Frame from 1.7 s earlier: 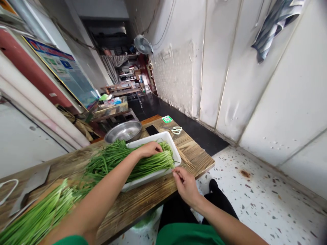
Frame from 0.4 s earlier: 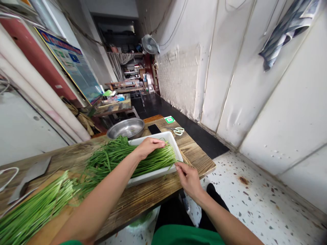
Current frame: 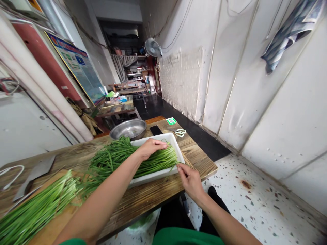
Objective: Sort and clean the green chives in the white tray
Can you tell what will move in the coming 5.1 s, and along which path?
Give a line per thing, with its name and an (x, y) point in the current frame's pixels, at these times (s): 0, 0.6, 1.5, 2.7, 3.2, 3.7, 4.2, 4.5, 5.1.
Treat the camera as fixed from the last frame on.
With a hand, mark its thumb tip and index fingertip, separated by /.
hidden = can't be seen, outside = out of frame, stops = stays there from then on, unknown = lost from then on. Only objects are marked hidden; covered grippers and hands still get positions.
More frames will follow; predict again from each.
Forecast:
bunch of green chives: (145, 161) (146, 161) (146, 161) (142, 163) (141, 158) (134, 147) (130, 149) (130, 148) hidden
thin bamboo skewer: (177, 162) (177, 162) (177, 162) (175, 159) (182, 168) (152, 140) (117, 164) (122, 164) hidden
left hand: (167, 146)/(168, 146) (167, 147)/(168, 147) (167, 147)/(168, 147) (163, 151)/(166, 149) (156, 146)/(156, 140) unknown
right hand: (180, 169)/(175, 166) (180, 170)/(175, 166) (180, 170)/(174, 167) (178, 164)/(173, 163) (166, 150)/(166, 154) (149, 135)/(151, 136) (156, 137)/(154, 135) (150, 156)/(152, 156) (147, 156)/(148, 156)

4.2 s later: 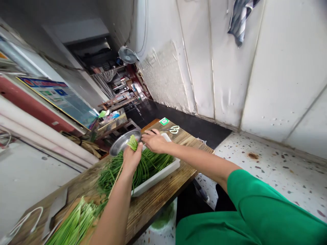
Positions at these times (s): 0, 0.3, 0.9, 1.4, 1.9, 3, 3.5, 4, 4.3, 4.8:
bunch of green chives: (128, 162) (128, 161) hidden hidden (15, 129) (139, 175) (142, 178) stops
thin bamboo skewer: (117, 180) (120, 179) hidden hidden hidden (188, 168) (194, 189) (194, 182) (191, 176) (192, 175)
right hand: (145, 144)/(144, 143) (147, 162)/(150, 162) (145, 163)/(147, 163) (151, 166)/(150, 168) (146, 165)/(144, 162) (191, 176)/(189, 174) (192, 185)/(195, 193) (191, 179)/(191, 184) stops

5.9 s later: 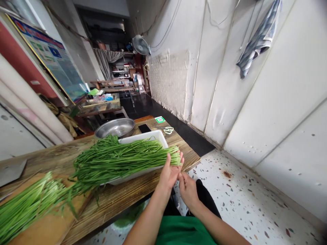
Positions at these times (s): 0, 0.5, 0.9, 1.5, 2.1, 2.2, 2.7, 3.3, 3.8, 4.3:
bunch of green chives: (133, 161) (133, 160) (129, 158) (75, 108) (108, 119) (108, 120) (100, 138) (125, 149) (126, 151) (121, 156)
thin bamboo skewer: (180, 171) (179, 171) (169, 149) (17, 70) (127, 88) (123, 91) (117, 72) (134, 90) (132, 95) (128, 105)
left hand: (171, 155)/(175, 152) (176, 159)/(177, 159) (162, 167)/(166, 166) (96, 123)/(24, 122) (108, 137)/(64, 110) (90, 127)/(63, 103) (72, 139)/(125, 115) (126, 139)/(135, 134) (127, 139)/(132, 138) (122, 141)/(126, 141)
right hand: (180, 176)/(178, 183) (177, 174)/(172, 173) (170, 157)/(168, 161) (33, 82)/(56, 109) (133, 96)/(138, 105) (130, 98)/(135, 106) (124, 80)/(132, 91) (138, 93)/(143, 100) (145, 98)/(144, 88) (158, 111)/(157, 100)

